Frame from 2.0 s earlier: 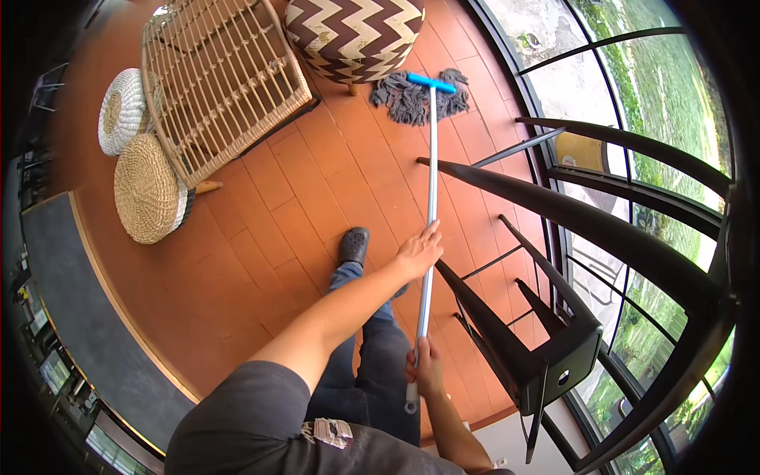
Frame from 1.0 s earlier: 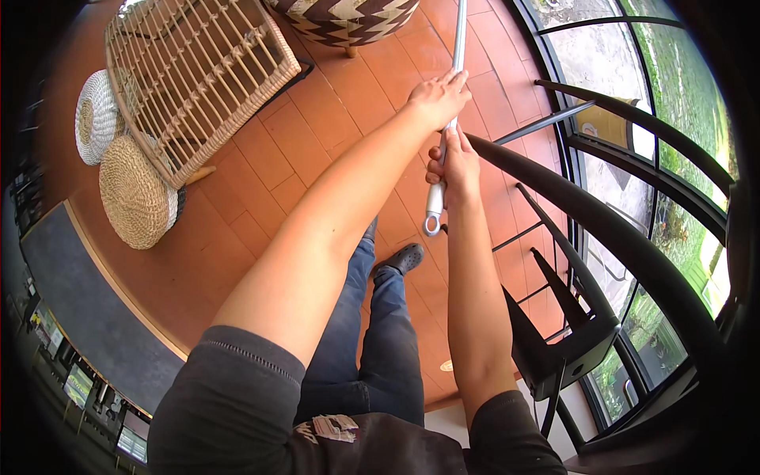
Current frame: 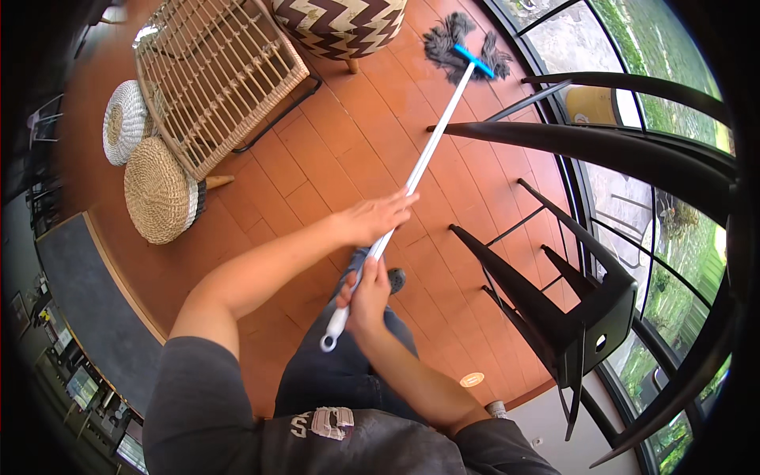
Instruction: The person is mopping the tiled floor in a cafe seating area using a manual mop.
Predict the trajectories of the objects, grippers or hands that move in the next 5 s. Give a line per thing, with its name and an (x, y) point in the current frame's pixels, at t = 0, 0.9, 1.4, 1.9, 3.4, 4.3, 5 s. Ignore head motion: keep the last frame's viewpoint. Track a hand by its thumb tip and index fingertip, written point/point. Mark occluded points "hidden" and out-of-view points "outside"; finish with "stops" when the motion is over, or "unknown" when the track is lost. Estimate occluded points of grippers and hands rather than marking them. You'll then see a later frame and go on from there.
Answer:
string mop with white handle and blue head: (425, 160) (409, 182) (424, 173) (415, 124) (407, 181) (447, 175) (458, 228)
left hand: (390, 223)/(398, 219) (381, 211)/(407, 197) (415, 224)/(420, 222) (435, 125)/(428, 108) (410, 171)/(391, 182) (469, 165)/(464, 166) (459, 194)/(456, 195)
right hand: (371, 258)/(365, 253) (374, 276)/(371, 269) (402, 286)/(394, 283) (396, 221)/(439, 183) (255, 299)/(272, 299) (379, 237)/(402, 261) (444, 326)/(456, 328)

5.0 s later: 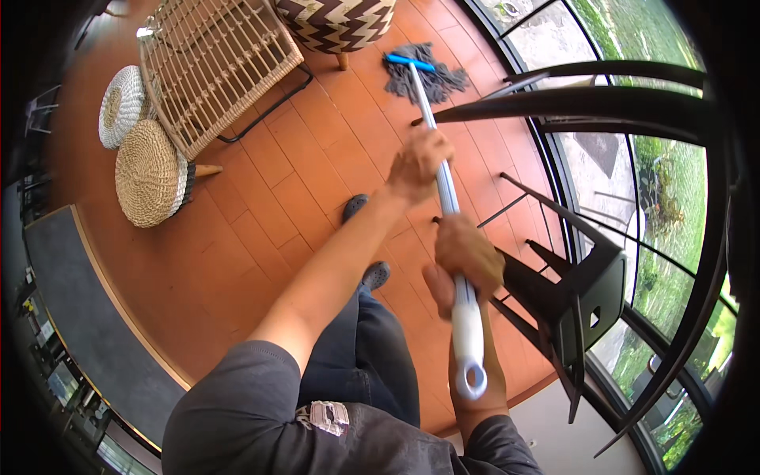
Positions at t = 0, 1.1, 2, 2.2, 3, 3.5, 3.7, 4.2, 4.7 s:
string mop with white handle and blue head: (444, 178) (398, 225) (367, 252) (376, 271) (436, 342) (456, 283) (458, 263) (416, 245) (408, 236)
left hand: (445, 160)/(442, 160) (406, 204)/(396, 197) (376, 234)/(366, 229) (384, 247)/(375, 241) (428, 316)/(425, 316) (456, 251)/(453, 250) (457, 228)/(450, 225) (416, 222)/(415, 217) (414, 204)/(417, 201)
right hand: (435, 257)/(448, 265) (400, 333)/(407, 336) (351, 381)/(362, 382) (364, 400)/(376, 401) (426, 458)/(422, 456) (443, 374)/(439, 372) (448, 354)/(444, 355) (394, 328)/(386, 322) (397, 274)/(391, 274)

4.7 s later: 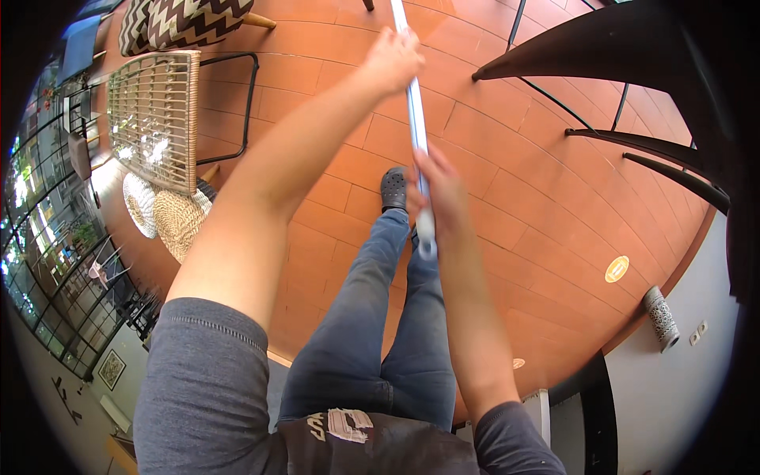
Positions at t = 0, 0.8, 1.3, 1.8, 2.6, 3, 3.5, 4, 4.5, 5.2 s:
string mop with white handle and blue head: (414, 101) (427, 112) (458, 86) (443, 39) (471, 111) (486, 124) (472, 113) (472, 121) (443, 184) (455, 162)
left hand: (405, 67)/(408, 63) (425, 94)/(430, 90) (457, 58)/(468, 48) (439, 28)/(454, 2) (457, 168)/(469, 162) (478, 179)/(483, 177) (463, 153)/(466, 147) (461, 177)/(465, 174) (448, 268)/(455, 266) (460, 229)/(465, 220)
right hand: (418, 151)/(412, 155) (425, 180)/(419, 186) (454, 126)/(447, 135) (407, 76)/(393, 86) (436, 244)/(431, 235) (450, 324)/(453, 301) (458, 278)/(450, 280) (455, 299)/(444, 293) (449, 382)/(443, 367) (460, 342)/(453, 331)

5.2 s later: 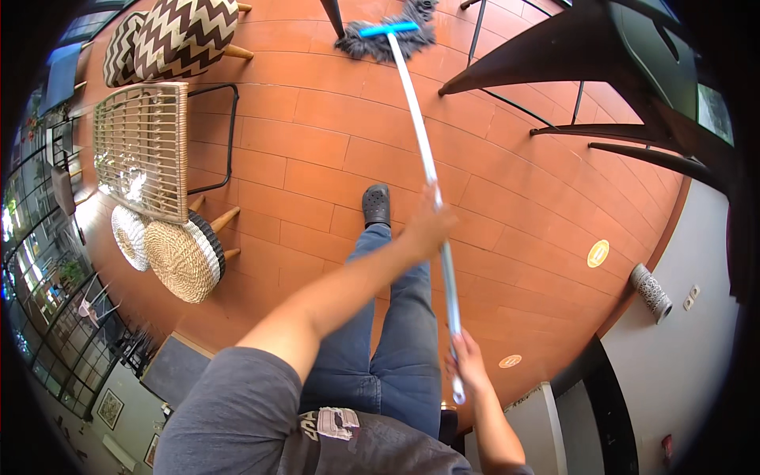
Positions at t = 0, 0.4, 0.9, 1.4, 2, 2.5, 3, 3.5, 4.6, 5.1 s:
string mop with white handle and blue head: (430, 172) (415, 203) (437, 210) (420, 215) (386, 225) (457, 272) (435, 231) (494, 255) (471, 229) (485, 196)
left hand: (441, 233)/(445, 224) (438, 265)/(443, 256) (443, 262)/(447, 264) (424, 255)/(427, 252) (379, 227)/(383, 226) (473, 330)/(475, 329) (439, 276)/(445, 276) (487, 312)/(484, 313) (467, 285)/(464, 282) (478, 192)/(485, 190)
right hand: (455, 335)/(447, 327) (472, 369)/(463, 362) (448, 371)/(438, 363) (447, 354)/(439, 346) (432, 331)/(422, 326) (492, 418)/(486, 410) (470, 375)/(463, 367) (478, 405)/(472, 400) (447, 379)/(442, 370) (461, 300)/(457, 286)

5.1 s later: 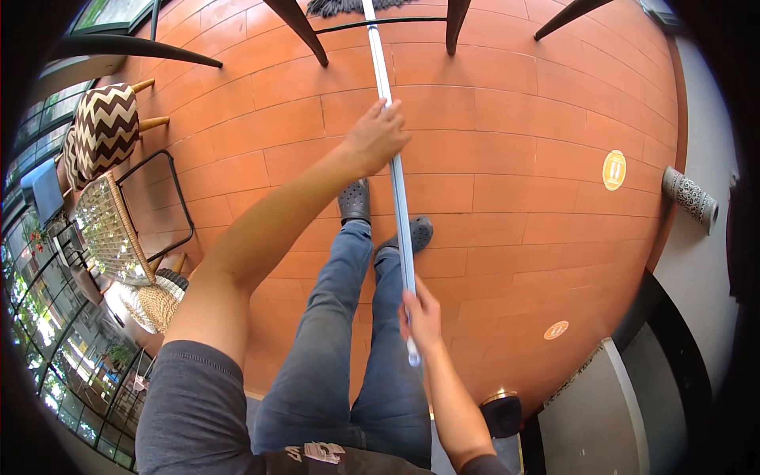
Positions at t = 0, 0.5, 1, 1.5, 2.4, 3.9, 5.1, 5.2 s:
string mop with white handle and blue head: (393, 148) (374, 76) (409, 114) (407, 120) (421, 191) (400, 144) (477, 237) (507, 220)
left hand: (388, 148)/(399, 141) (384, 118)/(385, 112) (414, 162)/(417, 151) (399, 177)/(419, 164) (424, 283)/(441, 278) (396, 157)/(394, 152) (472, 332)/(473, 328) (501, 304)/(504, 297)
right hand: (406, 292)/(404, 274) (389, 149)/(381, 152) (414, 199)/(405, 204) (401, 212)/(391, 223) (437, 366)/(435, 374) (433, 307)/(427, 318) (459, 453)/(448, 458) (481, 432)/(469, 443)

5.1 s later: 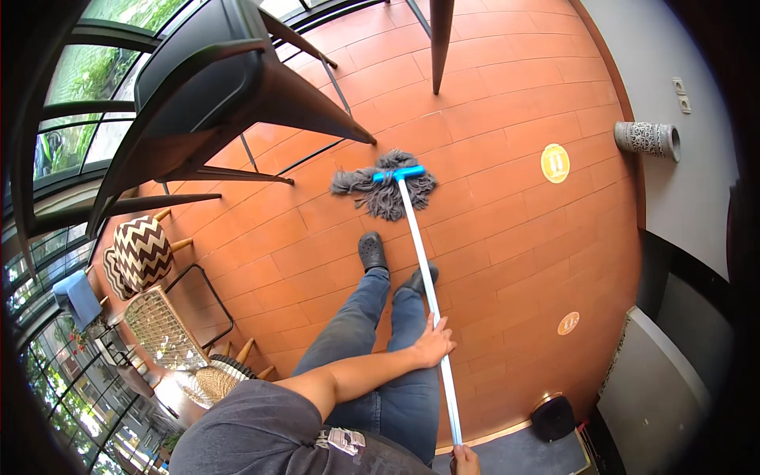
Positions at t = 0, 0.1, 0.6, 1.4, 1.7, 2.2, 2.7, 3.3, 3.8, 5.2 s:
string mop with white handle and blue head: (427, 279) (447, 259) (467, 218) (451, 208) (431, 177) (458, 202) (452, 160) (403, 101) (448, 118) (459, 181)
left hand: (444, 348)/(448, 345) (461, 322)/(465, 316) (488, 254)/(489, 253) (478, 241)/(475, 239) (444, 197)/(444, 196) (481, 242)/(481, 240) (472, 196)/(468, 195) (385, 102)/(387, 89) (441, 123)/(445, 120) (480, 237)/(477, 231)
right hand: (459, 444)/(453, 451) (475, 424)/(469, 436) (544, 365)/(544, 377) (542, 325)/(538, 335) (511, 286)/(509, 299) (526, 343)/(522, 354) (518, 296)/(513, 313) (450, 137)/(457, 159) (484, 182)/(481, 204) (519, 319)/(513, 334)

